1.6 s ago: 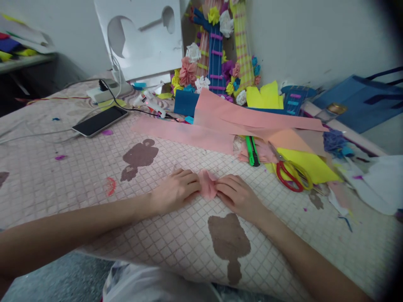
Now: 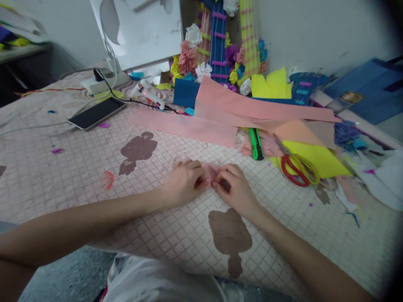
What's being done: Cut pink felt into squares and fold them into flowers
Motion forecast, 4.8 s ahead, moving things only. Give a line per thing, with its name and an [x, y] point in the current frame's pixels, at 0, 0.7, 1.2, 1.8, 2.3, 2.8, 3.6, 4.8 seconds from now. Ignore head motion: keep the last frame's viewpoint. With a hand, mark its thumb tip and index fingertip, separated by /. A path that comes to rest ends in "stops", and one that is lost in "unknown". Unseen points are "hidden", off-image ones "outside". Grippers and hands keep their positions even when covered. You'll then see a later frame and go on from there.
small pink felt square: [210, 175] [210, 173] [210, 175] [208, 174] [208, 178] [202, 163] [207, 183] [204, 180]
left hand: [205, 181]/[199, 183] [204, 181]/[207, 184] [203, 182]/[204, 181] [193, 167]/[199, 163] [210, 169]/[209, 165] [199, 156]/[196, 152] [196, 185]/[196, 186] [198, 187]/[197, 188]
right hand: [216, 181]/[218, 185] [219, 183]/[213, 182] [219, 182]/[215, 179] [228, 167]/[224, 167] [219, 172]/[221, 172] [220, 170]/[218, 168] [218, 187]/[213, 188] [212, 190]/[211, 193]

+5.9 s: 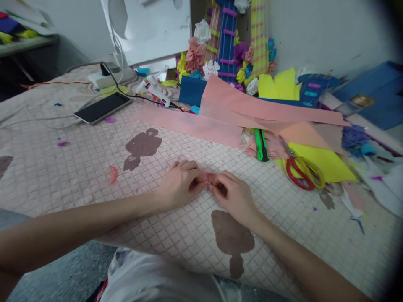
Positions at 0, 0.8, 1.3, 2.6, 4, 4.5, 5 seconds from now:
small pink felt square: [207, 180] [207, 179] [207, 179] [208, 179] [205, 176] [205, 175] [215, 166]
left hand: [204, 184]/[199, 184] [203, 184]/[199, 182] [204, 184]/[199, 181] [201, 181]/[205, 181] [198, 171]/[196, 174] [199, 171]/[201, 164] [211, 166]/[209, 169]
right hand: [211, 185]/[214, 189] [212, 186]/[216, 190] [212, 186]/[216, 190] [217, 184]/[211, 184] [214, 175]/[218, 178] [216, 174]/[217, 175] [218, 166]/[217, 166]

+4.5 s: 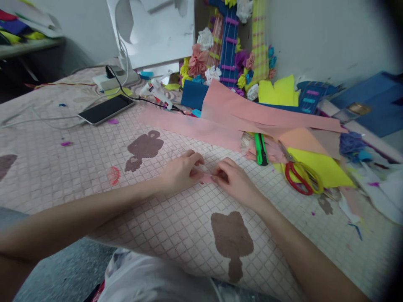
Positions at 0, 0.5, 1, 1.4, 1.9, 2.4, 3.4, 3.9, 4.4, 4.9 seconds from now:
small pink felt square: [206, 178] [215, 169] [214, 169] [211, 165] [224, 166] [229, 163] [272, 165] [298, 160] [284, 172] [279, 181]
red and yellow scissors: [298, 174] [298, 174] [298, 174] [298, 174] [298, 174] [298, 174] [318, 169] [342, 170] [314, 169] [294, 168]
left hand: [200, 174]/[202, 166] [212, 169]/[209, 171] [209, 168]/[206, 170] [201, 153]/[202, 156] [215, 162]/[212, 167] [220, 161]/[216, 165] [265, 161]/[260, 166] [294, 157]/[290, 154] [277, 166]/[271, 169] [271, 174]/[268, 178]
right hand: [216, 176]/[217, 178] [218, 169]/[217, 169] [222, 168]/[221, 172] [218, 169]/[223, 175] [236, 160]/[231, 167] [272, 163]/[270, 166] [323, 171]/[332, 169] [338, 173]/[348, 165] unknown

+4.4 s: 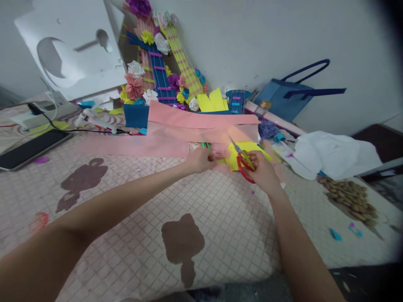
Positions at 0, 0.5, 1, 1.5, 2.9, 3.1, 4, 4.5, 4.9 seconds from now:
small pink felt square: [220, 167] [219, 175] hidden hidden [223, 169] [232, 163] hidden hidden hidden
red and yellow scissors: [244, 157] [234, 160] [239, 154] [251, 156] [242, 153] [246, 148] [248, 158] [228, 165] [192, 174]
left hand: [214, 163]/[211, 167] [213, 171]/[212, 175] [236, 165]/[227, 162] [225, 163]/[226, 164] [216, 165]/[214, 170] [229, 161]/[225, 164] [229, 170]/[233, 171] [162, 171]/[170, 167] [129, 154]/[133, 157]

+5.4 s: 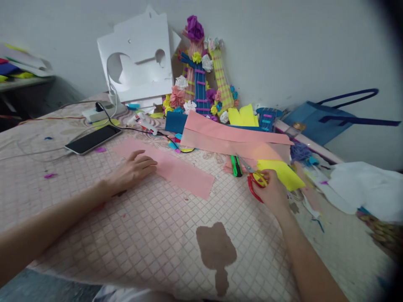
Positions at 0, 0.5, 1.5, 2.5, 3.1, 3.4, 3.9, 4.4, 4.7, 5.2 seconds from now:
long pink felt strip: [165, 166] [165, 166] [151, 181] [148, 174] [148, 173] [148, 172] [148, 173] [145, 172] [144, 171] [143, 169]
left hand: [151, 171]/[160, 172] [197, 191]/[198, 192] [151, 219]/[157, 207] [139, 202]/[136, 179] [141, 202]/[143, 187] [142, 202]/[146, 196] [141, 203]/[144, 193] [145, 208]/[155, 203] [140, 204]/[148, 196] [158, 202]/[174, 191]
right hand: [252, 180]/[261, 173] [261, 180]/[268, 175] [177, 197]/[172, 200] [172, 191]/[168, 177] [170, 191]/[167, 178] [170, 191]/[167, 179] [169, 192]/[167, 180] [170, 194]/[163, 183] [158, 232]/[148, 205] [155, 238]/[146, 211]

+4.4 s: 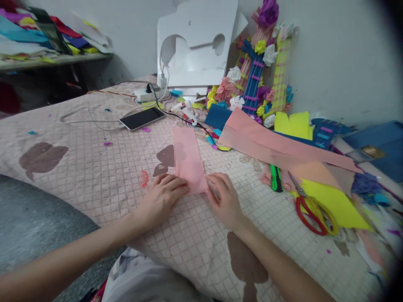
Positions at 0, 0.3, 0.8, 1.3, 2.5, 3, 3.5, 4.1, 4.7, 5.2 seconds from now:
left hand: [183, 195]/[191, 193] [179, 191]/[186, 184] [196, 193]/[213, 187] [172, 171]/[186, 158] [176, 221]/[192, 198] [172, 186]/[183, 176] [177, 163]/[173, 163] [175, 163]/[171, 164] [175, 162]/[175, 161] [175, 162]/[175, 160]
right hand: [209, 190]/[204, 176] [191, 222]/[186, 194] [189, 227]/[184, 199] [196, 225]/[195, 193] [208, 204]/[199, 185] unknown

